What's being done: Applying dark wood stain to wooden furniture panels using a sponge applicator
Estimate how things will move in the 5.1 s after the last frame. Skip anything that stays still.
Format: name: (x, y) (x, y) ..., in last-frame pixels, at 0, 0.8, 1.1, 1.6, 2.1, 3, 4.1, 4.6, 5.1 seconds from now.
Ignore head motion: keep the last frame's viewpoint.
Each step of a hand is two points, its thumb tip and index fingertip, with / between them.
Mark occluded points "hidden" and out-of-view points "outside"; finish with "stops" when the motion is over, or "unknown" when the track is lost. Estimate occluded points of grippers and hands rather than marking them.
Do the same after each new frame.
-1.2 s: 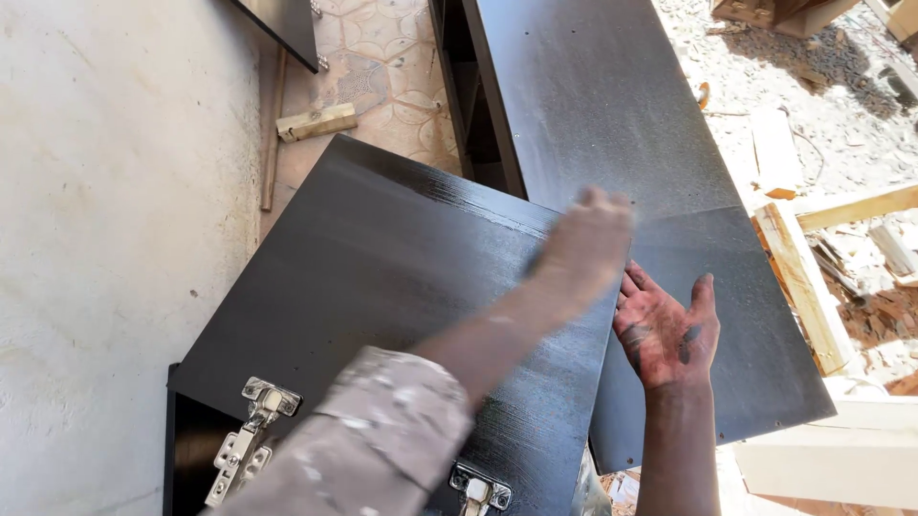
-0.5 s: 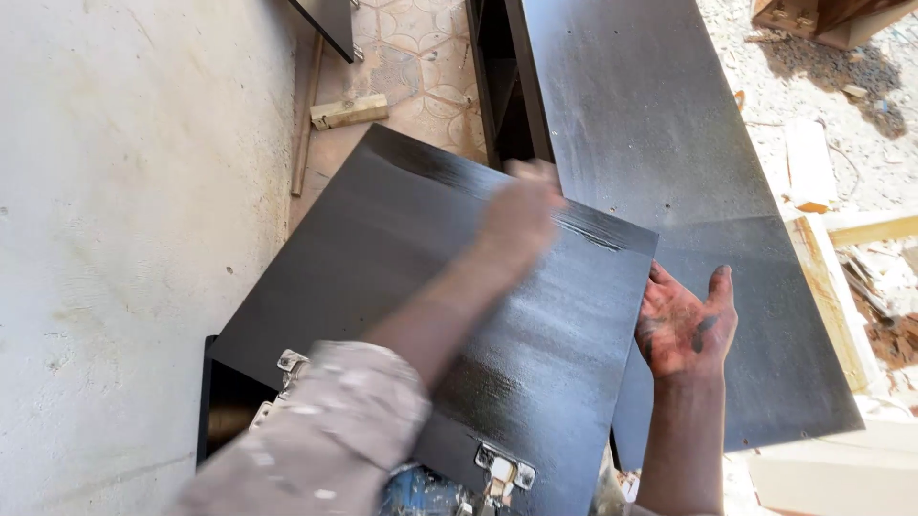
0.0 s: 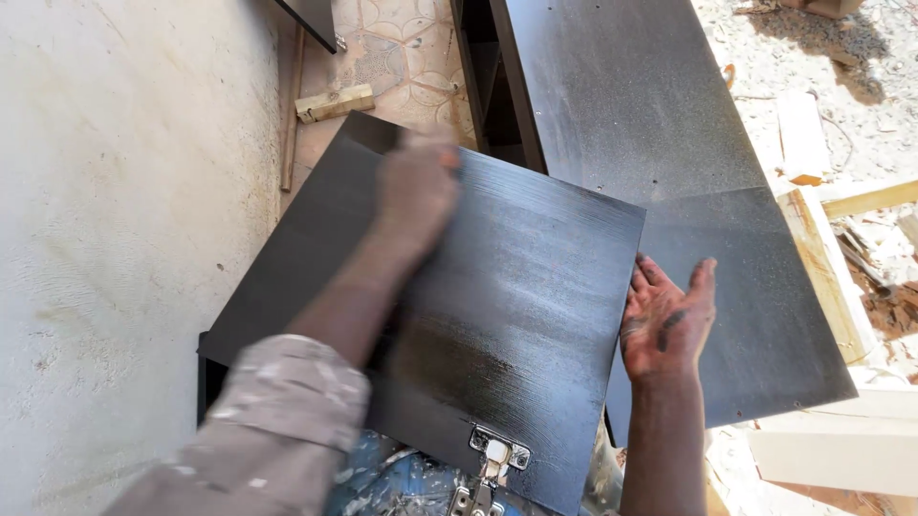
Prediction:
dark cabinet door panel with two metal hinges: (442, 294) (446, 285) (458, 297) (454, 289) (453, 283) (503, 293) (503, 293) (503, 293) (494, 279)
orange sponge applicator with dark stained tip: (448, 161) (347, 164) (307, 165) (363, 195) (421, 225) (229, 301) (337, 287) (204, 301) (553, 321)
left hand: (440, 166)/(450, 157) (630, 250)/(621, 241) (313, 172)/(312, 155) (627, 280)/(641, 268) (411, 238)/(420, 233) (242, 280)/(236, 281) (325, 281)/(330, 288) (194, 280)/(201, 280) (529, 324)/(537, 310)
right hand: (707, 267)/(637, 255) (725, 295)/(639, 268) (702, 279)/(619, 263) (701, 315)/(632, 276) (703, 291)/(620, 277) (387, 198)/(377, 166) (301, 142)/(305, 121) (633, 307)/(637, 271) (710, 352)/(680, 328)

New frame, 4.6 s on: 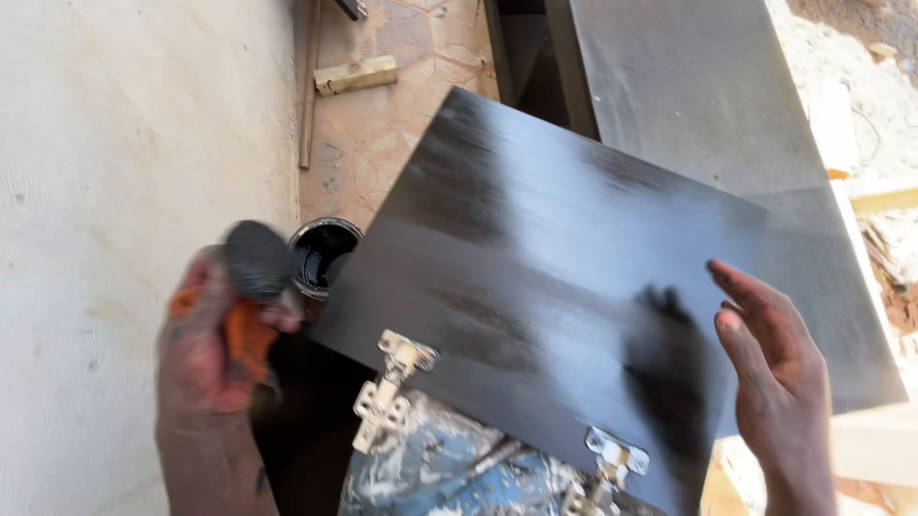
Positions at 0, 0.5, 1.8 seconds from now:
dark cabinet door panel with two metal hinges: (548, 294) (537, 271) (547, 287)
orange sponge applicator with dark stained tip: (250, 294) (613, 321) hidden
left hand: (240, 272)/(245, 272) (588, 323)/(597, 309) (730, 407)/(734, 403)
right hand: (722, 314)/(721, 274) (790, 360)/(747, 331) outside/(855, 352)

